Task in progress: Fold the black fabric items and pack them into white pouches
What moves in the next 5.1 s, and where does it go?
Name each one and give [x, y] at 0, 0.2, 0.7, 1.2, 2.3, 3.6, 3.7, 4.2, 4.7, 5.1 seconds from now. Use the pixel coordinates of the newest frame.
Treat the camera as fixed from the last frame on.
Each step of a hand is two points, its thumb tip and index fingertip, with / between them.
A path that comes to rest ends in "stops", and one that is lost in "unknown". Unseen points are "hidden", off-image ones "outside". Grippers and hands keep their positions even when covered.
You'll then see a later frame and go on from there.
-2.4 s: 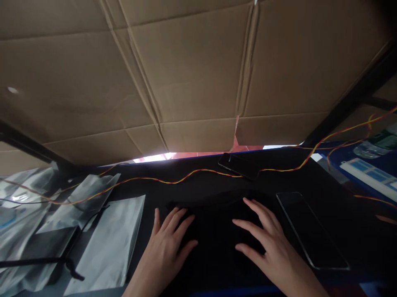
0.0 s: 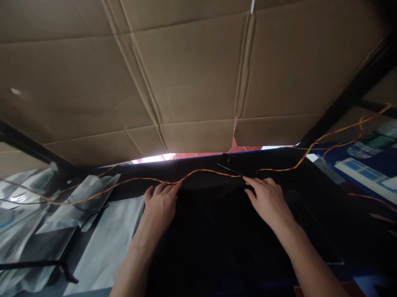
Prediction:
black fabric garment: [214, 235] [216, 236] [216, 250] [213, 244] [223, 233] [206, 237] [208, 236] [215, 237] [213, 240] [201, 238]
left hand: [171, 195]/[182, 183] [170, 197]/[176, 195] [167, 262]/[181, 236] [170, 251]/[178, 238] [183, 248]/[187, 222] [189, 236]/[192, 211] [194, 233]/[196, 208] [181, 237]/[184, 212] [177, 243]/[184, 218] [181, 244]/[186, 220]
right hand: [250, 186]/[243, 178] [257, 191]/[248, 189] [258, 258]/[250, 236] [247, 250]/[245, 242] [276, 236]/[282, 229] [218, 232]/[218, 205] [217, 232]/[216, 206] [242, 224]/[246, 206] [248, 218]/[252, 216] [215, 226]/[208, 220]

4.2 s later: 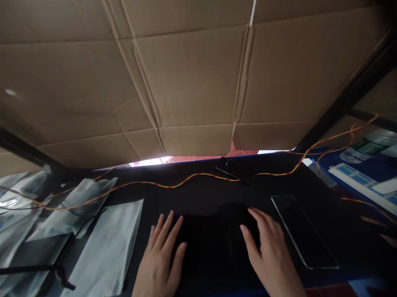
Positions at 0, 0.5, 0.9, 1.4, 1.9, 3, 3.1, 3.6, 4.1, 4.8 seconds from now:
black fabric garment: [214, 243] [212, 247] [200, 245] [210, 241] [211, 243] [215, 237] [215, 236] [213, 249] [225, 260] [210, 261]
white translucent pouch: [107, 247] [107, 247] [107, 247] [107, 247] [107, 247] [170, 247] [176, 243] [172, 235] [171, 237] [174, 250]
left hand: [179, 244]/[183, 218] [176, 250]/[183, 224] [180, 251]/[185, 226] [204, 246]/[207, 219] [210, 243]/[213, 215] [179, 251]/[184, 224] [174, 245]/[176, 222] [169, 239]/[180, 224] [176, 239]/[185, 224] [191, 245]/[201, 232]
right hand: [241, 229]/[244, 211] [246, 224]/[250, 221] [214, 233]/[208, 226] [219, 233]/[210, 223] [223, 234]/[210, 217] [202, 257]/[181, 248] [199, 256]/[184, 251] [209, 286]/[198, 243] [229, 277]/[216, 269] [197, 288]/[191, 260]

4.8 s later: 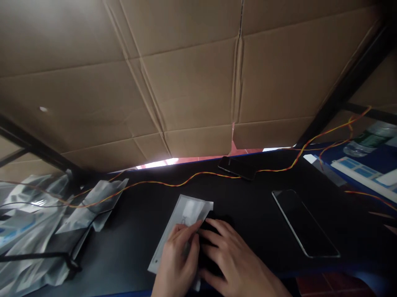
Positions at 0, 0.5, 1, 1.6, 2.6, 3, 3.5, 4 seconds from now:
black fabric garment: [214, 249] [208, 246] [197, 247] [192, 244] [196, 243] [194, 242] [194, 242] [194, 237]
white translucent pouch: [181, 239] [187, 242] [185, 241] [189, 241] [198, 241] [196, 241] [196, 241] [196, 237]
left hand: [196, 233]/[205, 223] [198, 247]/[202, 215] [193, 260]/[200, 220] [197, 269]/[198, 218] [209, 281]/[208, 218] [203, 287]/[201, 216] [206, 284]/[202, 214] [204, 272]/[199, 217]
right hand: [202, 273]/[196, 248] [195, 269]/[192, 254] [185, 277]/[175, 253] [201, 269]/[189, 251] [192, 261]/[184, 231] [215, 241]/[201, 241] [217, 239]/[208, 231] [221, 236]/[214, 214]

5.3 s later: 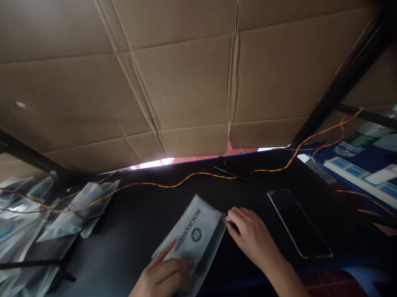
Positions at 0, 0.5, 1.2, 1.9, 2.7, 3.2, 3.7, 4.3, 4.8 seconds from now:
black fabric garment: [190, 246] [180, 241] [146, 243] [105, 247] [111, 243] [104, 248] [114, 243] [175, 246] [183, 249]
white translucent pouch: [191, 246] [182, 241] [148, 243] [108, 247] [113, 243] [106, 247] [116, 242] [176, 246] [184, 249]
right hand: [230, 222]/[228, 229] [226, 235]/[219, 229] [228, 233]/[220, 228] [217, 235]/[211, 211] [216, 234]/[211, 213] [213, 235]/[211, 213] [213, 235]/[211, 213] [214, 235]/[211, 213] [221, 227]/[208, 207]

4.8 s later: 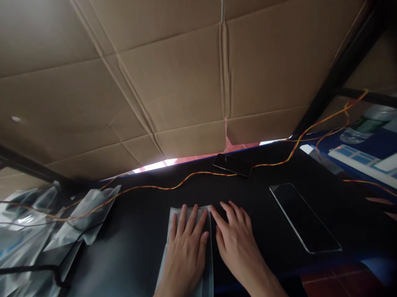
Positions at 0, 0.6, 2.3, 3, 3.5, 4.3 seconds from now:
black fabric garment: [185, 252] [184, 252] [182, 253] [196, 241] [224, 231] [221, 235]
white translucent pouch: [187, 252] [186, 252] [185, 253] [184, 252] [120, 243] [114, 244]
left hand: [202, 232]/[208, 211] [198, 231]/[206, 210] [188, 224]/[193, 207] [185, 248]/[183, 223] [121, 246]/[131, 227] [183, 245]/[189, 219]
right hand: [224, 226]/[210, 207] [221, 246]/[210, 246] [213, 270]/[210, 279] [203, 234]/[200, 230] [240, 223]/[243, 210] [258, 214]/[257, 208]

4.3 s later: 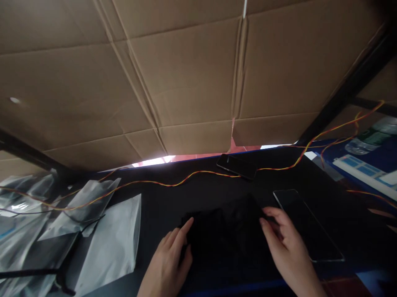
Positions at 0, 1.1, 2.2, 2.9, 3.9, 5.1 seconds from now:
black fabric garment: [225, 237] [214, 246] [207, 243] [215, 242] [210, 240] [217, 254]
left hand: [183, 245]/[191, 219] [169, 240]/[173, 213] [178, 285]/[189, 222] [205, 282]/[205, 226] [178, 217]/[187, 197] [169, 262]/[181, 242]
right hand: [261, 218]/[259, 212] [249, 206]/[250, 207] [245, 233]/[231, 232] [228, 226]/[230, 204] [237, 204]/[233, 189] [264, 252]/[254, 235]

